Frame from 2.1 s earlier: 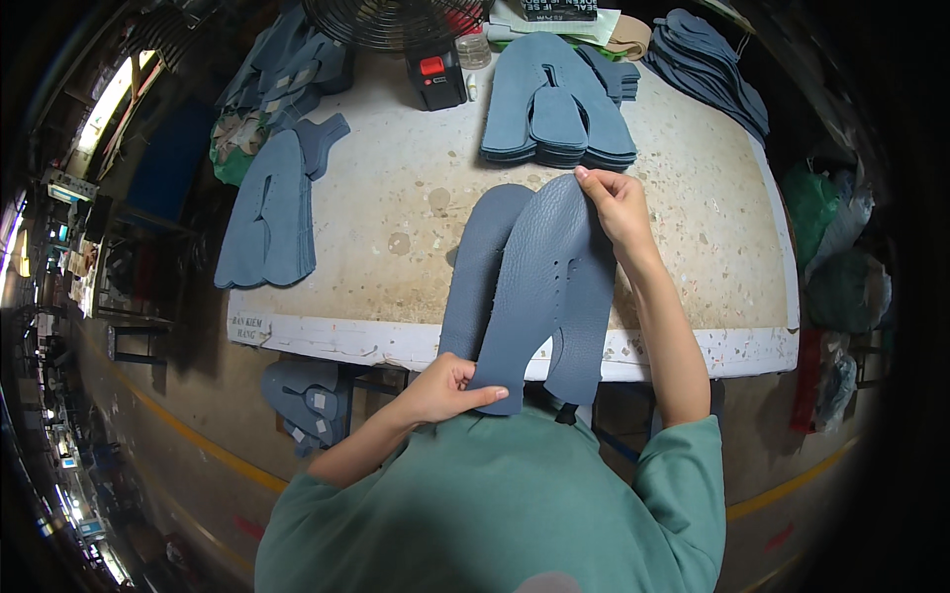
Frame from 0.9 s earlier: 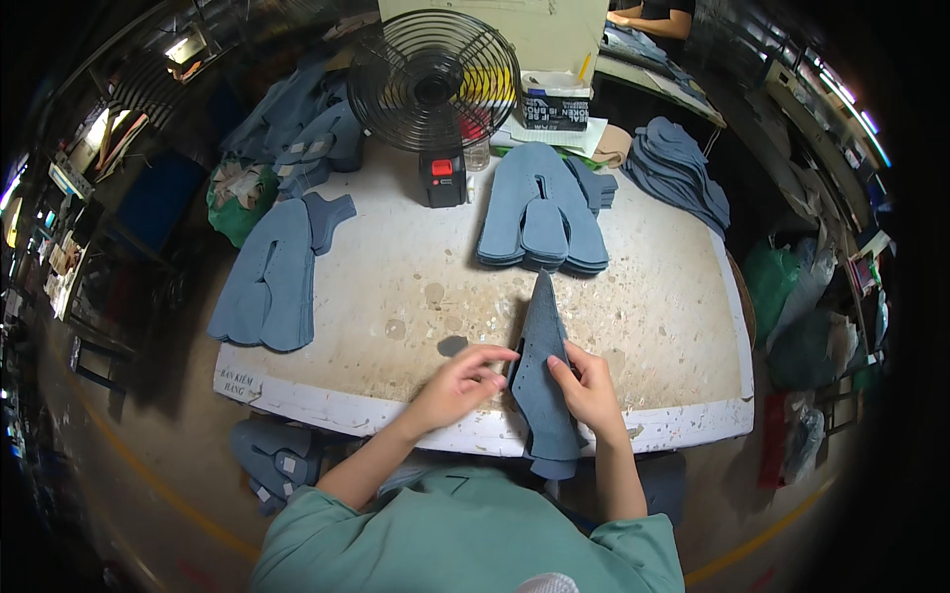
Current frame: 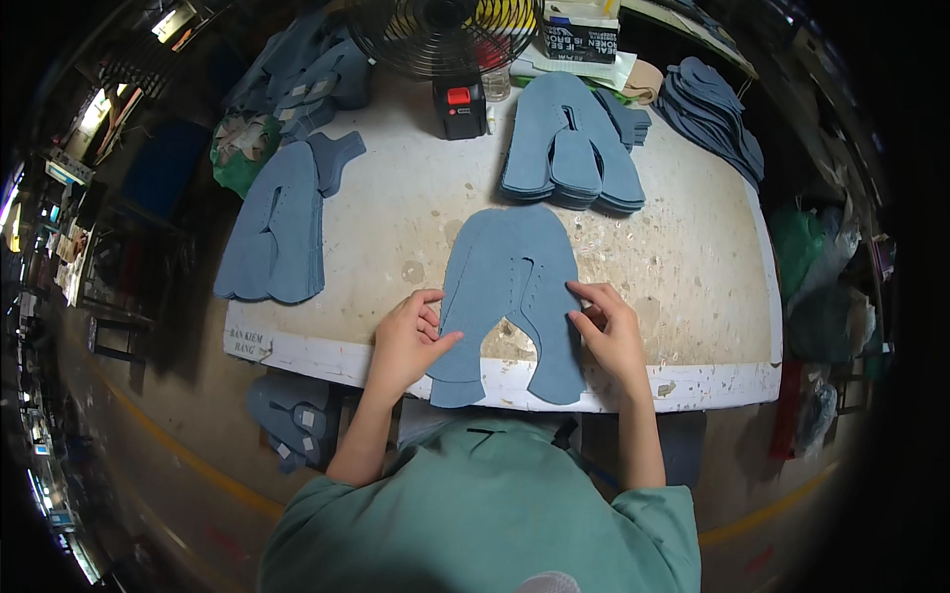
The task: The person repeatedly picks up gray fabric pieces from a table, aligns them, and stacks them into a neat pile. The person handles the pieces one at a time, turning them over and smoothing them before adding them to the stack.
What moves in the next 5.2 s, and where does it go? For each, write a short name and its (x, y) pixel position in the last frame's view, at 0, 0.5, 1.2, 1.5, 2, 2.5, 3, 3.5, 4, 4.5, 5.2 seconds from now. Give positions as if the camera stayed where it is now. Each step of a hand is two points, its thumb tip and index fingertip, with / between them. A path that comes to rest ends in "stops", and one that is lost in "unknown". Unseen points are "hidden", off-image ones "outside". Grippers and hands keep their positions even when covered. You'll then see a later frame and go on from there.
gray U-shaped shoe upper piece: (466, 282) (511, 273) hidden hidden hidden hidden hidden hidden hidden hidden hidden
gray U-shaped shoe upper piece: (520, 274) (401, 317) (500, 265) (503, 263) (503, 264) (588, 81) (565, 104) stops
stack of small gray T-shaped pieces: (628, 122) (628, 122) (628, 122) (628, 122) (628, 122) (628, 122) (628, 122) (628, 122) (621, 119) (649, 107) (563, 239)
left hand: (453, 332)/(442, 299) (445, 328)/(410, 263) (448, 339)/(447, 307) (444, 373)/(436, 323) (473, 377)/(480, 342) (524, 162)/(541, 116) (506, 165)/(496, 144) (511, 174)/(508, 160) (475, 182)/(485, 177) (502, 186)/(488, 158) (552, 289)/(541, 218)
right hand: (576, 316)/(574, 284) (519, 406)/(459, 372) (566, 319)/(555, 279) (563, 330)/(566, 282) (567, 308)/(541, 271) (642, 129)/(631, 92) (616, 151)/(620, 140) (648, 130)/(652, 147) (626, 109)/(640, 136) (647, 100)/(666, 96) (539, 280)/(560, 216)

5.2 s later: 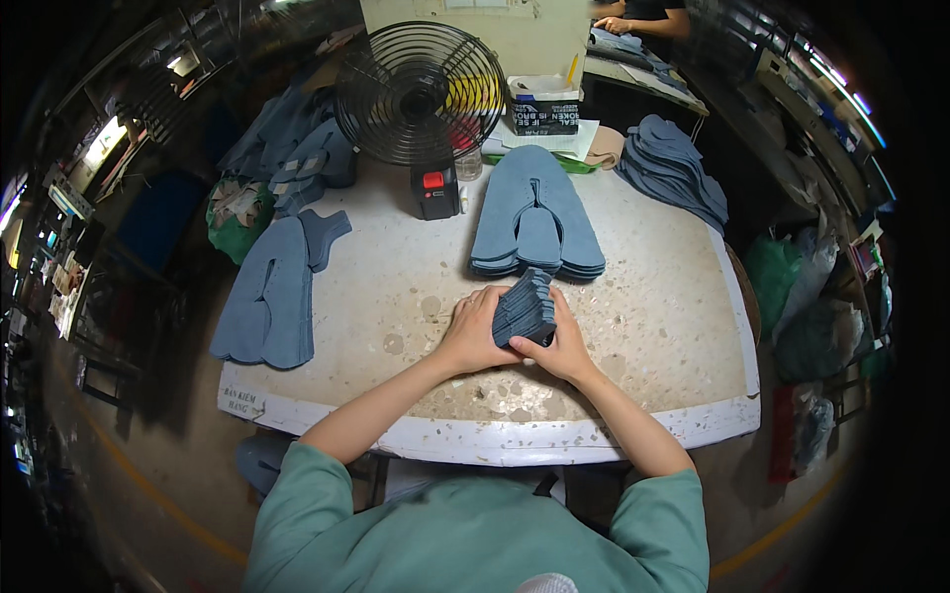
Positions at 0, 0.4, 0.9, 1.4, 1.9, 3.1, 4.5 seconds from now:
stack of small gray T-shaped pieces: (525, 310) (523, 310) (476, 317) (467, 310) stops
black and white box with pens: (543, 105) (543, 105) (543, 105) (542, 105) (628, 168) (665, 255) (665, 255)
pale green sticker sheet: (546, 139) (546, 139) (546, 139) (546, 139) (546, 139) (554, 117) (465, 416)
left hand: (522, 354)/(510, 290) (525, 350)/(514, 282) (485, 316)/(465, 302) (440, 284)/(436, 270) (430, 272)/(433, 266) (402, 255)/(407, 256) (449, 373)/(451, 357)
right hand: (508, 347)/(527, 287) (500, 352)/(517, 291) (575, 144)/(576, 121) (558, 122)/(552, 108) (667, 207)/(664, 194) (596, 118)/(597, 113) (489, 383)/(486, 311)

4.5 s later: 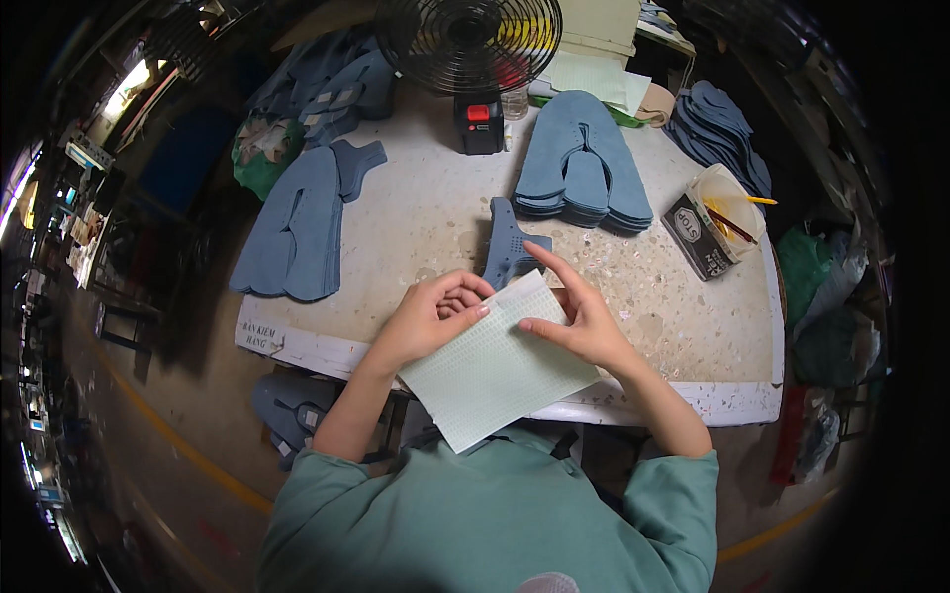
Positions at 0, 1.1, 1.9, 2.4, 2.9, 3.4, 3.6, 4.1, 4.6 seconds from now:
pale green sticker sheet: (497, 360) (492, 366) (497, 371) (501, 371) (506, 375) (506, 375) (508, 382) (514, 373) (510, 374)
left hand: (484, 313)/(488, 296) (489, 325)/(492, 318) (495, 327)/(494, 326) (499, 329)/(497, 329) (503, 331)/(506, 329) (505, 334)/(507, 333) (506, 332)/(509, 331) (502, 321)/(502, 317) (515, 259)/(513, 232)
right hand: (526, 327)/(529, 250) (533, 318)/(531, 294) (536, 315)/(538, 304) (534, 321)/(518, 292) (535, 323)/(513, 288) (534, 320)/(519, 273) (526, 333)/(494, 303) (556, 289)/(548, 252) (539, 247)/(545, 242)

